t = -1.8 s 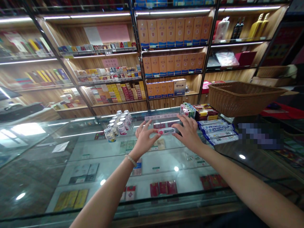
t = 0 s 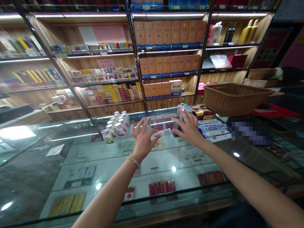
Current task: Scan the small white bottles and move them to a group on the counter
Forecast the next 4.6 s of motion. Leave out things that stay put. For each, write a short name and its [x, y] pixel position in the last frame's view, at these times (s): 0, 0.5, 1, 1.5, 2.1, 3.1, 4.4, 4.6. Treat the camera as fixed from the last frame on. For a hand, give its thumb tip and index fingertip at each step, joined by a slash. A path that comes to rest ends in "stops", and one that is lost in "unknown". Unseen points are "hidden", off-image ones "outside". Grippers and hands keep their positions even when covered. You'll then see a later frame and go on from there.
small pink and white mint container: [162, 132] [162, 131] [159, 130] [158, 130] [153, 126] [151, 126] stops
black handheld barcode scanner: [178, 132] [181, 130] [180, 130] [181, 126] [175, 129] [170, 136] [174, 131] [175, 131]
left hand: [159, 135]/[157, 133] [157, 134]/[155, 133] [155, 134]/[153, 132] [154, 134]/[153, 131] [149, 130]/[148, 128] stops
right hand: [174, 128]/[172, 119] [181, 137]/[183, 125] [181, 138]/[183, 131] [182, 133]/[184, 127] [173, 138]/[172, 131] [170, 145]/[168, 136] [178, 137]/[178, 128] [179, 137]/[179, 128]

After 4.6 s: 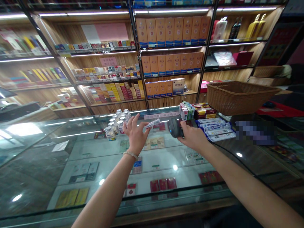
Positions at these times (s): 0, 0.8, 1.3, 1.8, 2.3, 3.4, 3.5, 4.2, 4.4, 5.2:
small pink and white mint container: [152, 124] [153, 124] [153, 124] [154, 125] [155, 126] [158, 127] [158, 127] [155, 130] [156, 131] [159, 132]
black handheld barcode scanner: [177, 129] [178, 133] [178, 132] [174, 135] stops
left hand: [150, 127]/[148, 125] [150, 127]/[149, 126] [150, 127]/[149, 126] [151, 129]/[149, 126] [153, 130]/[152, 127] [155, 131]/[153, 127] [155, 130]/[153, 127] [158, 132]/[156, 129] [157, 133]/[156, 131] [157, 137]/[156, 132]
right hand: [180, 135]/[181, 127] [180, 139]/[180, 131] [179, 139]/[179, 130] [177, 140]/[180, 125] [175, 130]/[177, 117] [164, 128]/[164, 126] [164, 128]/[163, 127] [159, 129]/[159, 127] [156, 132]/[159, 130] [159, 130]/[162, 130]

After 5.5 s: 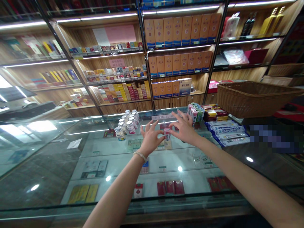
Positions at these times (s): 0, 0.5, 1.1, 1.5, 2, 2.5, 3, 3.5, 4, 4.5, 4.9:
small pink and white mint container: [167, 133] [166, 133] [150, 134] [147, 132] [144, 123] [142, 119] [142, 117] stops
left hand: [165, 137]/[164, 135] [164, 137]/[163, 135] [147, 137]/[147, 136] [145, 136]/[144, 134] [150, 139]/[148, 129] [151, 141]/[150, 132] [151, 141]/[150, 132] [151, 141]/[150, 132] [151, 140]/[150, 131] [150, 138]/[151, 130] [150, 138]/[152, 129]
right hand: [168, 131]/[170, 129] [166, 131]/[169, 130] [148, 131]/[152, 130] [146, 129]/[149, 128] [143, 120]/[146, 120] [141, 116]/[144, 116] [141, 114]/[143, 114] [141, 115]/[141, 108] [144, 118]/[142, 109] [167, 116]/[164, 108] [190, 125]/[186, 117]

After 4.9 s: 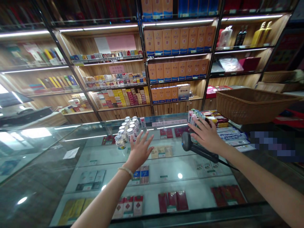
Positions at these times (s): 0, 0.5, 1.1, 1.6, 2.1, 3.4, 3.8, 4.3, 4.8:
small pink and white mint container: hidden hidden hidden hidden [196, 119] [189, 120] [183, 127] [182, 135] [182, 137]
left hand: [152, 146]/[153, 137] [152, 145]/[155, 136] [176, 130]/[177, 122] [193, 121]/[194, 113] [196, 121]/[197, 116] [190, 119]/[189, 117] [179, 127]/[179, 125] [176, 137]/[175, 134] [176, 140]/[173, 138]
right hand: [193, 133]/[188, 124] [196, 136]/[192, 129] [196, 138]/[193, 130] [199, 136]/[199, 131] [200, 135]/[201, 130] [199, 130]/[200, 123] [197, 132]/[197, 125] [187, 140]/[185, 133] [189, 138]/[188, 137]

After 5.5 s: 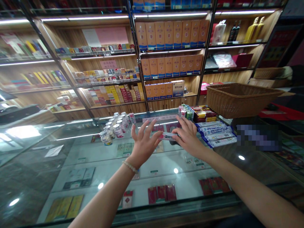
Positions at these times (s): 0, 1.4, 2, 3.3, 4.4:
black handheld barcode scanner: [174, 141] [174, 141] [174, 141] [182, 124] [176, 134]
small pink and white mint container: [168, 135] [167, 136] [162, 133] [156, 129] [151, 126]
left hand: [159, 139]/[161, 135] [162, 139]/[161, 135] [157, 137]/[156, 133] [152, 133]/[150, 130] [147, 131]/[145, 130]
right hand: [173, 135]/[172, 135] [174, 136]/[174, 133] [176, 148]/[178, 124] [182, 133]/[183, 128] [175, 146]/[180, 148]

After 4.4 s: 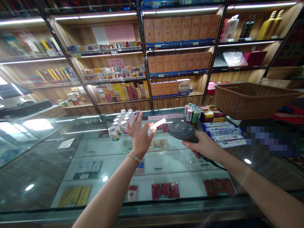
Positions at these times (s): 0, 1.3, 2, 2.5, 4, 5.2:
small pink and white mint container: [158, 124] [160, 126] [161, 127] [168, 131] [172, 139] [154, 131]
left hand: [154, 128]/[151, 127] [157, 130]/[155, 127] [158, 130]/[156, 128] [164, 135]/[162, 133] [170, 142]/[169, 140] [148, 133]/[149, 126]
right hand: [182, 143]/[187, 146] [187, 140]/[189, 132] [183, 141]/[191, 133] [179, 135]/[178, 130] [178, 138]/[176, 134] [156, 129]/[157, 127]

